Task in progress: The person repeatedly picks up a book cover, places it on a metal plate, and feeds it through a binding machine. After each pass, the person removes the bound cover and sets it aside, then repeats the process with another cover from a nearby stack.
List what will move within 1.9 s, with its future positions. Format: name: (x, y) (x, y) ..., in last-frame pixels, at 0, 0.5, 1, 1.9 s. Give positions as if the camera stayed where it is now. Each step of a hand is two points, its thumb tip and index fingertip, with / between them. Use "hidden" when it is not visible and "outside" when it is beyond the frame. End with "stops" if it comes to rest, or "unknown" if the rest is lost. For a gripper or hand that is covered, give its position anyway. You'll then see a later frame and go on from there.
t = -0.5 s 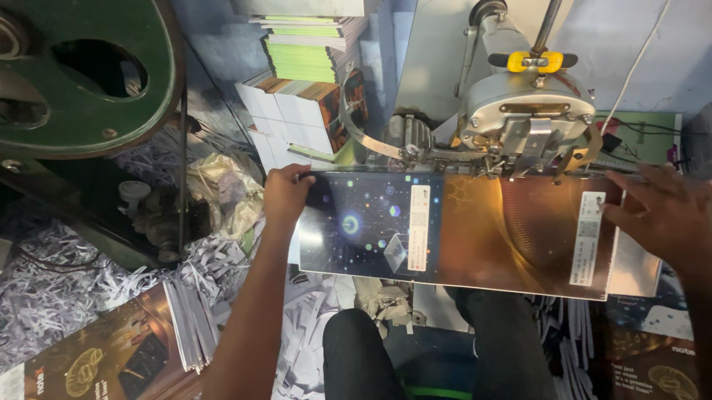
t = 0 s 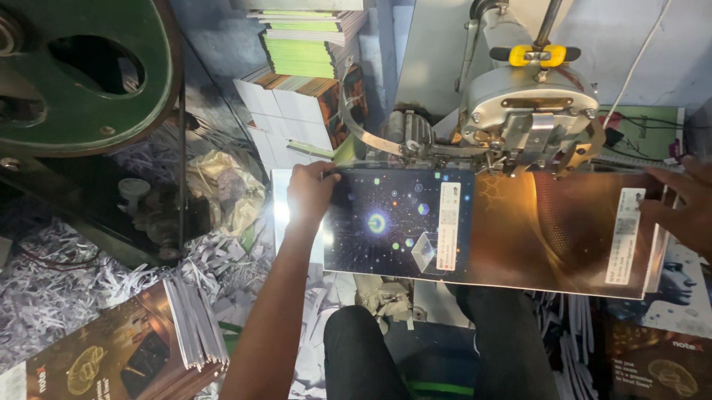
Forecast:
book with blue and orange cover: (486, 230) (507, 232) (530, 230) (527, 230)
left hand: (338, 179)/(330, 165) (350, 185)/(341, 174) (360, 190)/(366, 182) (366, 207)/(360, 185)
right hand: (643, 207)/(660, 173) (585, 195)/(598, 182) (533, 198)/(544, 164) (558, 76)/(556, 36)

